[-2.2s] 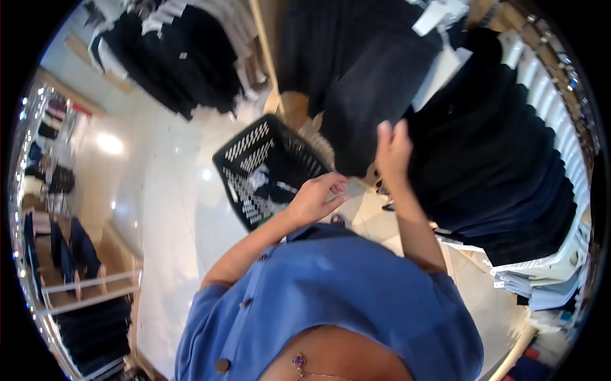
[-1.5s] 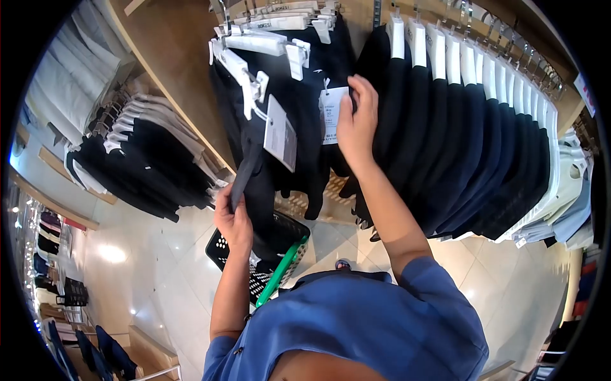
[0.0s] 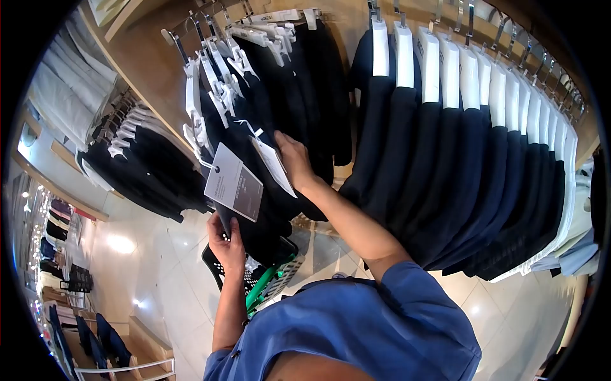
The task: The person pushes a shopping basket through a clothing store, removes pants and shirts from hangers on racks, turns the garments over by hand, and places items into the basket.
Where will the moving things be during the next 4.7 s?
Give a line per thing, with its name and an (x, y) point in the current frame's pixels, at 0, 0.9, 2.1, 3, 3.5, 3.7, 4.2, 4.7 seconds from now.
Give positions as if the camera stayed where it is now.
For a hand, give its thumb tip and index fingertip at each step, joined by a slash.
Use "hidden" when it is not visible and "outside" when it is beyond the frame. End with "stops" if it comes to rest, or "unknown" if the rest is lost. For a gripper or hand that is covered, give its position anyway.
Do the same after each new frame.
black shorts on white clip hanger: hidden (308, 133) (278, 210) (277, 341) (277, 291) (288, 286) (315, 278) (317, 278)
dark grey shorts with tag on clip hanger: (224, 186) (230, 205) (185, 189) stops
left hand: (234, 219)/(225, 213) (240, 246)/(234, 243) (216, 294)/(218, 294) (226, 300)/(236, 270) (206, 256)/(217, 249) (208, 246)/(216, 242) (231, 242)/(235, 233) (223, 229)/(227, 219)
right hand: (274, 148)/(273, 137) (244, 66)/(260, 50) (290, 110)/(321, 97) (437, 373)/(463, 341) (408, 232)/(415, 212) (414, 218)/(422, 201) (457, 217)/(460, 200) (463, 229)/(468, 211)

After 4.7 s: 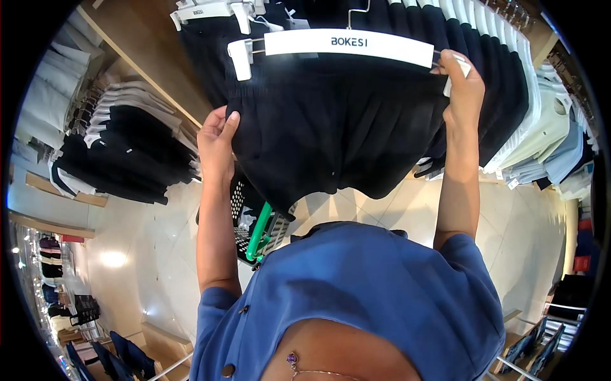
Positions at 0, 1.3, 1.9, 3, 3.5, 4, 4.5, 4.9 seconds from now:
black shorts on white clip hanger: (339, 124) (353, 173) (344, 181) (335, 171) (364, 167) (426, 153) (381, 73) (276, 4)
dark grey shorts with tag on clip hanger: (210, 57) (210, 57) (210, 57) (210, 57) (210, 57) (210, 57) (233, 95) (211, 114)
left hand: (235, 113)/(237, 106) (320, 145)/(286, 104) (300, 141)/(295, 124) (267, 156)/(262, 146) (280, 132)/(279, 126) (321, 30)/(305, 1) (255, 69)/(239, 56) (239, 79)/(227, 65)
right hand: (441, 53)/(440, 50) (420, 140)/(425, 137) (418, 136)/(421, 134) (463, 132)/(451, 136) (481, 173)/(484, 175) (543, 217)/(542, 216) (505, 119)/(516, 121) (405, 27)/(435, 33)

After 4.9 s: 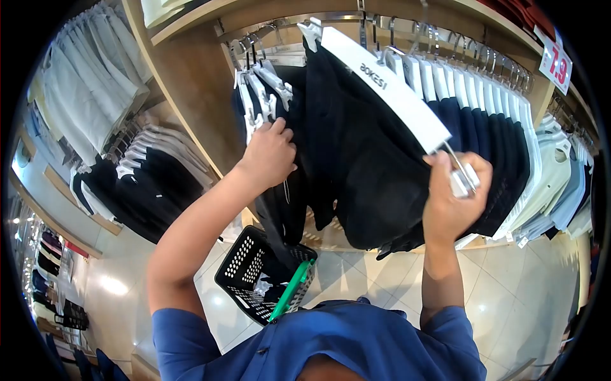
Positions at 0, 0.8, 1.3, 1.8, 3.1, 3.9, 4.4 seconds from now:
black shopping basket with green handle: (264, 276) (264, 276) (264, 276) (264, 276) (264, 276) (256, 267) (253, 275)
black shorts on white clip hanger: (368, 152) (321, 144) (333, 121) (354, 129) (347, 112) hidden hidden
dark grey shorts with tag on clip hanger: (267, 195) (260, 168) (266, 158) (276, 162) (290, 161) stops
left hand: (293, 168)/(284, 152) (294, 170)/(291, 153) (314, 160)/(311, 144) (341, 131)/(333, 112) (330, 126)/(325, 123) (283, 277)/(269, 269) (282, 305)/(278, 307)
right hand: (436, 156)/(456, 159) (312, 63)/(326, 57) (299, 51)/(309, 41) (335, 92)/(344, 88) (312, 109)/(309, 104) (343, 197)/(350, 187) (296, 275)/(284, 267)

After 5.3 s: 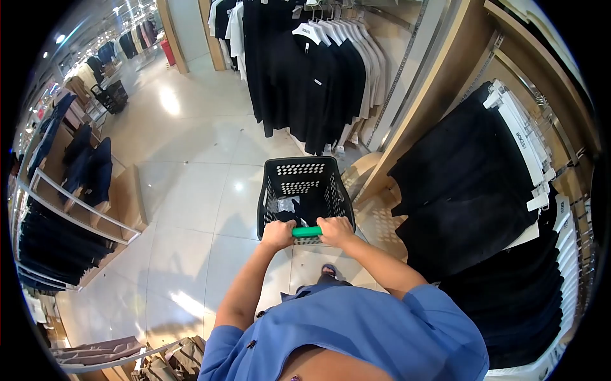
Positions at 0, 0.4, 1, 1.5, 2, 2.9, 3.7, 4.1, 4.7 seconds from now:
black shopping basket with green handle: (304, 198) (298, 172) (285, 137) (274, 124) (278, 123) (286, 111) (282, 111) (278, 111) (277, 114)
left hand: (292, 236)/(292, 229) (291, 209)/(289, 201) (275, 175)/(272, 169) (256, 157)/(254, 152) (258, 153)/(255, 148) (291, 133)/(292, 129) stops
right hand: (321, 233)/(323, 226) (317, 200)/(319, 194) (300, 161)/(298, 157) (282, 143)/(280, 138) (281, 136)/(282, 135) (319, 91)/(318, 90) (342, 65)/(341, 63) (345, 59)/(349, 46) (342, 63)/(344, 55)

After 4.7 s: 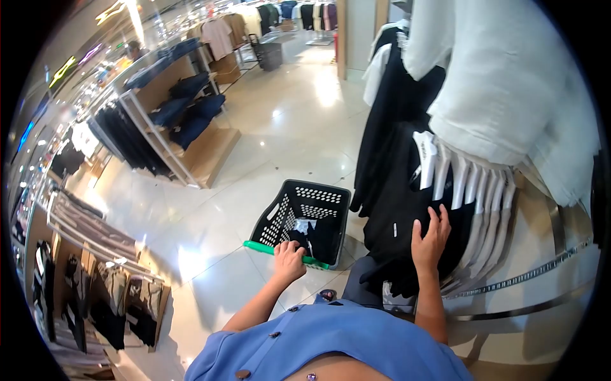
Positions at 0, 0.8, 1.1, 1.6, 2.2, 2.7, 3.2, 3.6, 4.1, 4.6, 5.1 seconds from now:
black shirt on white hanger: (396, 217) (396, 217) (396, 217) (396, 217) (396, 217) (396, 217) (380, 207) (379, 214) (383, 221) (375, 226) (353, 245)
left hand: (301, 261)/(303, 255) (303, 262)/(303, 255) (303, 262)/(303, 256) (302, 261)/(304, 256) (367, 247)/(369, 235) (407, 223)/(398, 197) (389, 207)/(388, 183) (394, 223)/(391, 199) (395, 231)/(389, 214) (382, 241)/(377, 221) (356, 267)/(351, 249)
right hand: (418, 222)/(431, 209) (408, 226)/(425, 210) (407, 227)/(425, 210) (407, 227)/(426, 210) (408, 225)/(429, 209) (396, 225)/(420, 202) (404, 220)/(432, 201) (417, 218)/(443, 204) (418, 217)/(442, 202) (417, 222)/(441, 207) (412, 227)/(437, 212)

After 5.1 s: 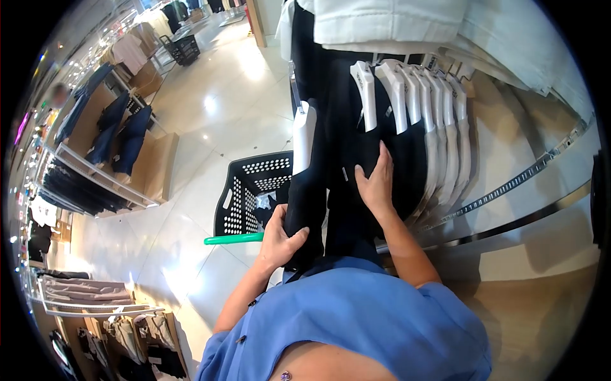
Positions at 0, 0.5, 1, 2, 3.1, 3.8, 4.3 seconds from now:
black shirt on white hanger: (305, 205) (291, 216) (294, 211) (291, 197) (281, 189) (301, 197) (319, 190)
left hand: (307, 229)/(297, 211) (294, 244)/(282, 224) (291, 245)/(281, 228) (297, 229)/(289, 207) (287, 212)/(280, 188) (309, 204)/(309, 187) (228, 170)/(209, 149)
right hand: (359, 166)/(382, 142) (357, 168)/(380, 141) (356, 170)/(380, 143) (305, 219)/(305, 204) (283, 239)/(288, 189) (338, 195)/(346, 172) (384, 181)/(384, 150)

